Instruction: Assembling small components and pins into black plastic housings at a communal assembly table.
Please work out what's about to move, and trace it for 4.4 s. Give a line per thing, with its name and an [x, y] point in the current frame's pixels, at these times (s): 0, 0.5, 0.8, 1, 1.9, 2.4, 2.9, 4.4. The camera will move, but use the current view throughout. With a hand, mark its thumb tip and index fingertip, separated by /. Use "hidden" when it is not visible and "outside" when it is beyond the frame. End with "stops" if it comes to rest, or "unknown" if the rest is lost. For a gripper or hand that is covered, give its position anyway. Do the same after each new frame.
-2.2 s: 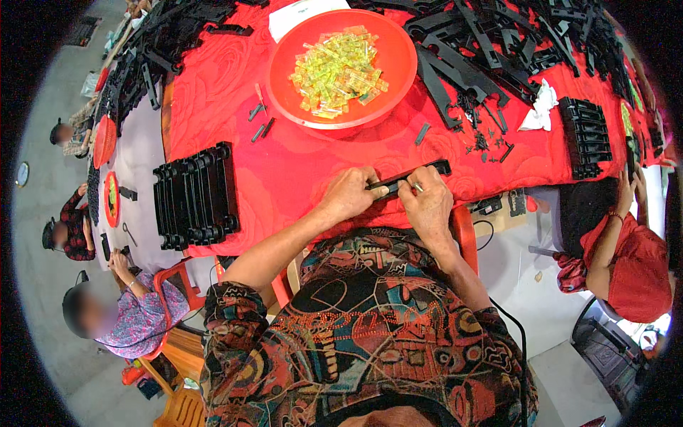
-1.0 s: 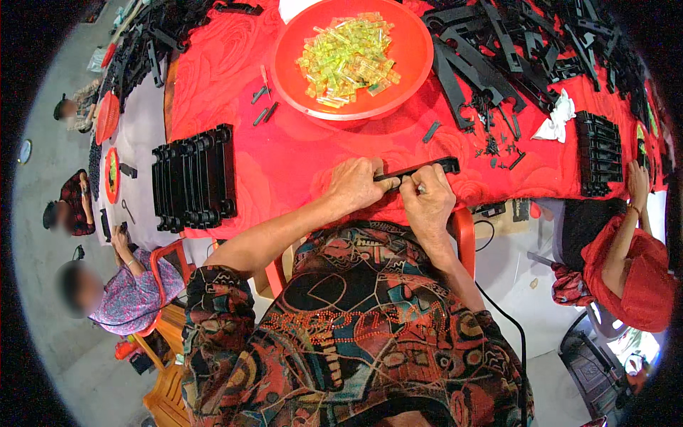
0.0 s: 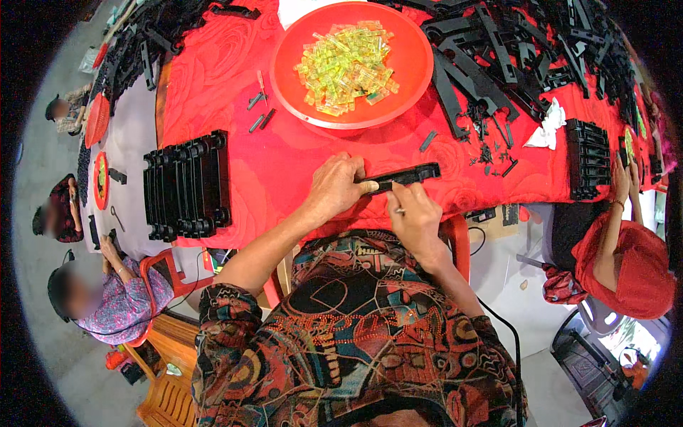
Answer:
long black plastic housing: [388, 180] [392, 182] [391, 182] [391, 182] [391, 181] [393, 182] [390, 180] [159, 202]
thin metal tool: [400, 210] [371, 230] [392, 218] [437, 209] hidden hidden hidden [395, 199]
left hand: [373, 188]/[355, 180] [369, 190]/[353, 182] [372, 188]/[354, 181] [375, 187]/[357, 179] [383, 188]/[359, 178] [385, 188]/[365, 177] [385, 183]/[365, 172] [178, 197]/[165, 192]
right hand: [391, 194]/[395, 183] [375, 215]/[388, 188] [391, 207]/[397, 184] [450, 180]/[439, 172] [434, 159]/[422, 151] [428, 161]/[414, 160] [424, 157]/[411, 155] [413, 161]/[406, 159]

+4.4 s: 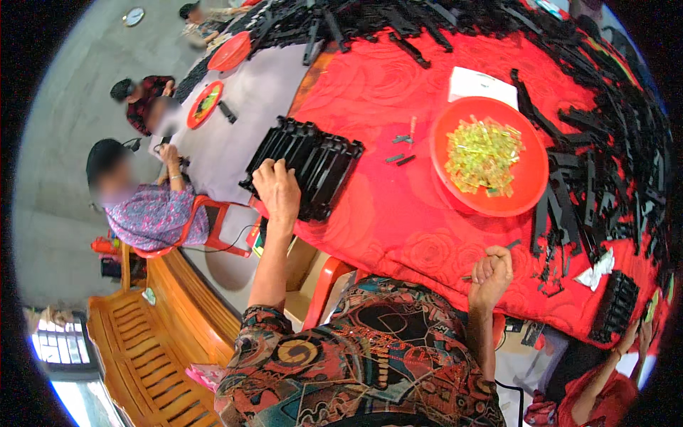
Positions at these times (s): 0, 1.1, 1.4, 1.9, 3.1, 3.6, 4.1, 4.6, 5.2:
thin metal tool: [467, 278] [488, 285] [492, 286] [492, 285] [491, 282] [539, 280] [508, 253] [503, 259] [497, 257]
small black plastic strip: [401, 139] [401, 139] [401, 139] [401, 139] [401, 139] [401, 139] [401, 139] [401, 139] [403, 157]
left hand: [289, 171]/[283, 159] [411, 147]/[405, 149] [415, 132]/[411, 132] [440, 135]/[427, 107] [486, 169]/[487, 162] [460, 244]/[466, 243] [461, 268]/[471, 258] [416, 170]/[419, 163] [401, 163]/[396, 153]
right hand: [495, 255]/[492, 251] [475, 256]/[474, 257] [469, 256]/[473, 257] [462, 258]/[469, 260] [465, 257]/[472, 258] [542, 282]/[541, 282] [508, 249]/[517, 250] [493, 251]/[496, 257] [492, 249]/[497, 254]

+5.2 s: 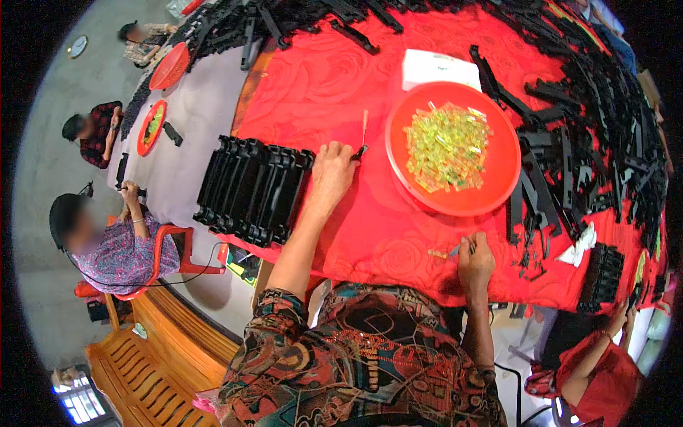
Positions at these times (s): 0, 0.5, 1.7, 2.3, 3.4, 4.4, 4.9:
thin metal tool: [472, 246] [450, 240] hidden hidden [481, 253] hidden hidden
small yellow vial: hidden hidden hidden hidden [398, 223] [427, 229] [422, 234]
small black plastic strip: [454, 251] [422, 232] [427, 228] stops
small black plastic strip: [360, 153] [364, 182] stops
small black plastic strip: [358, 159] [359, 176] [354, 179] stops
left hand: [355, 162]/[348, 153] [360, 187]/[353, 173] [418, 234]/[416, 230] [418, 233]/[418, 231] [391, 225]/[391, 221] [415, 236]/[418, 232] [416, 236]/[416, 231]
right hand: [465, 238]/[471, 242] [434, 233]/[436, 229] [472, 162]/[473, 163] [470, 151]/[473, 148] [477, 248]/[479, 238] [440, 255]/[443, 250] [454, 250]/[455, 244]

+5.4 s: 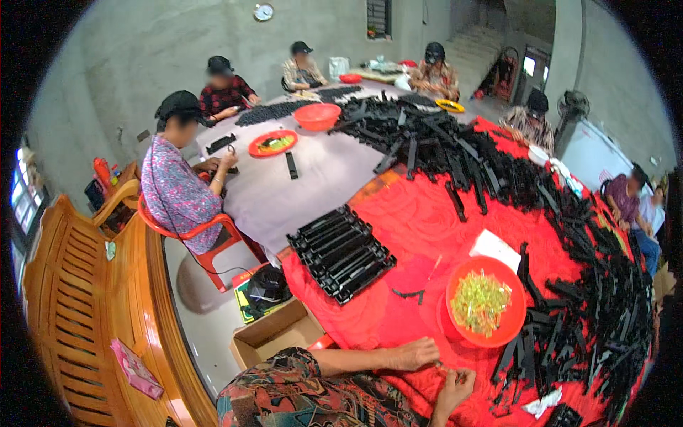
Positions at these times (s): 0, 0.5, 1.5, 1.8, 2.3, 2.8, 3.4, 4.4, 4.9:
thin metal tool: hidden hidden [462, 350] [464, 346] [463, 371] [464, 369] [463, 378] [460, 380] hidden
small yellow vial: [444, 369] [447, 369] [439, 353] [442, 347] [450, 363] [451, 362] [448, 368] stops
small yellow vial: [437, 363] [438, 362] [435, 359] [433, 355] [433, 359] [434, 354] [426, 334] [425, 341] [425, 341]
small black plastic strip: [420, 296] [420, 296] [420, 296] [420, 296] [420, 296] [420, 296] [420, 296] [416, 293] [396, 298]
left hand: [430, 362]/[432, 358] [430, 361]/[434, 356] [424, 358]/[423, 355] [425, 353]/[426, 351] [424, 357]/[427, 354] [424, 353]/[434, 345] [418, 337]/[418, 332] [407, 291]/[412, 282] [435, 301]/[441, 294]
right hand: [451, 371]/[457, 372] [454, 366]/[457, 369] [450, 349]/[480, 329] [454, 344]/[473, 329] [455, 360]/[458, 364] [456, 359]/[459, 365] [458, 368]/[460, 371] [453, 372]/[455, 375] [458, 376]/[459, 380]

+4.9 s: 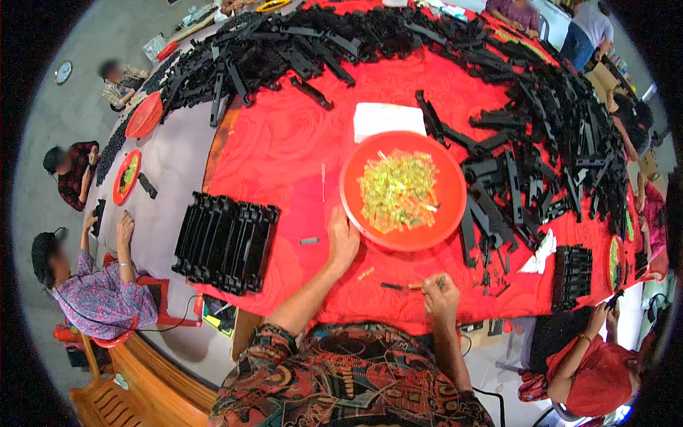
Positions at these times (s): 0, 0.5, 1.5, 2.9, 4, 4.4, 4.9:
long black plastic housing: hidden hidden [474, 229] [382, 257] [382, 274] stops
small yellow vial: [416, 286] [477, 190] hidden hidden [454, 283] stops
small yellow vial: [366, 273] [366, 273] [366, 273] [358, 248] [370, 266] [382, 273] [381, 268]
small black plastic strip: [309, 241] [351, 222] [363, 242] stops
left hand: [352, 217]/[354, 205] [337, 223]/[328, 209] [358, 232]/[360, 227] [351, 252]/[346, 247] [360, 269]/[360, 261] [370, 273]/[371, 267] [374, 262]/[366, 255]
right hand: [428, 282]/[432, 285] [494, 174]/[492, 177] [471, 246]/[485, 245] [413, 268]/[417, 252] [403, 285]/[402, 277] [405, 285]/[407, 278] [400, 279]/[402, 272]

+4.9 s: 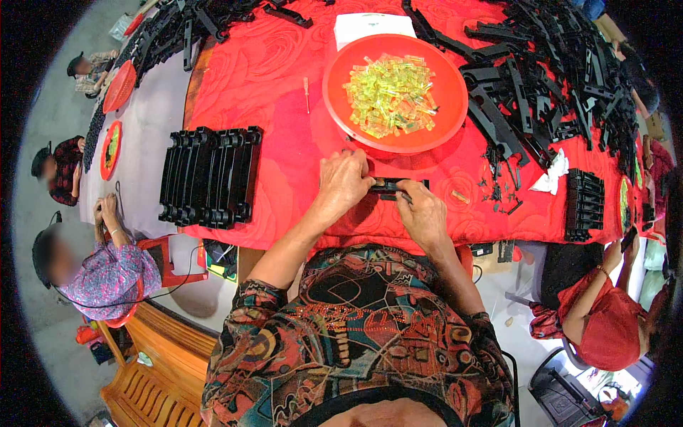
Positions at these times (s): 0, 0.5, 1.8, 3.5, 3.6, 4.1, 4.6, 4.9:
thin metal tool: [406, 196] [405, 198] [397, 184] [404, 176] [408, 177] [417, 176] [421, 184] [414, 180]
small yellow vial: [378, 183] [375, 186] [375, 191] [382, 187] [386, 186] [394, 184] stops
left hand: [370, 178]/[360, 171] [365, 189]/[359, 179] [367, 201]/[362, 195] [371, 197]/[374, 195] [372, 194]/[375, 191] [377, 199]/[380, 187] stops
right hand: [400, 195]/[402, 187] [397, 196]/[400, 186] [394, 188]/[397, 181] [399, 180]/[402, 174] [402, 180]/[406, 175] [409, 180]/[415, 176] [428, 180]/[425, 174] [415, 180]/[415, 172]

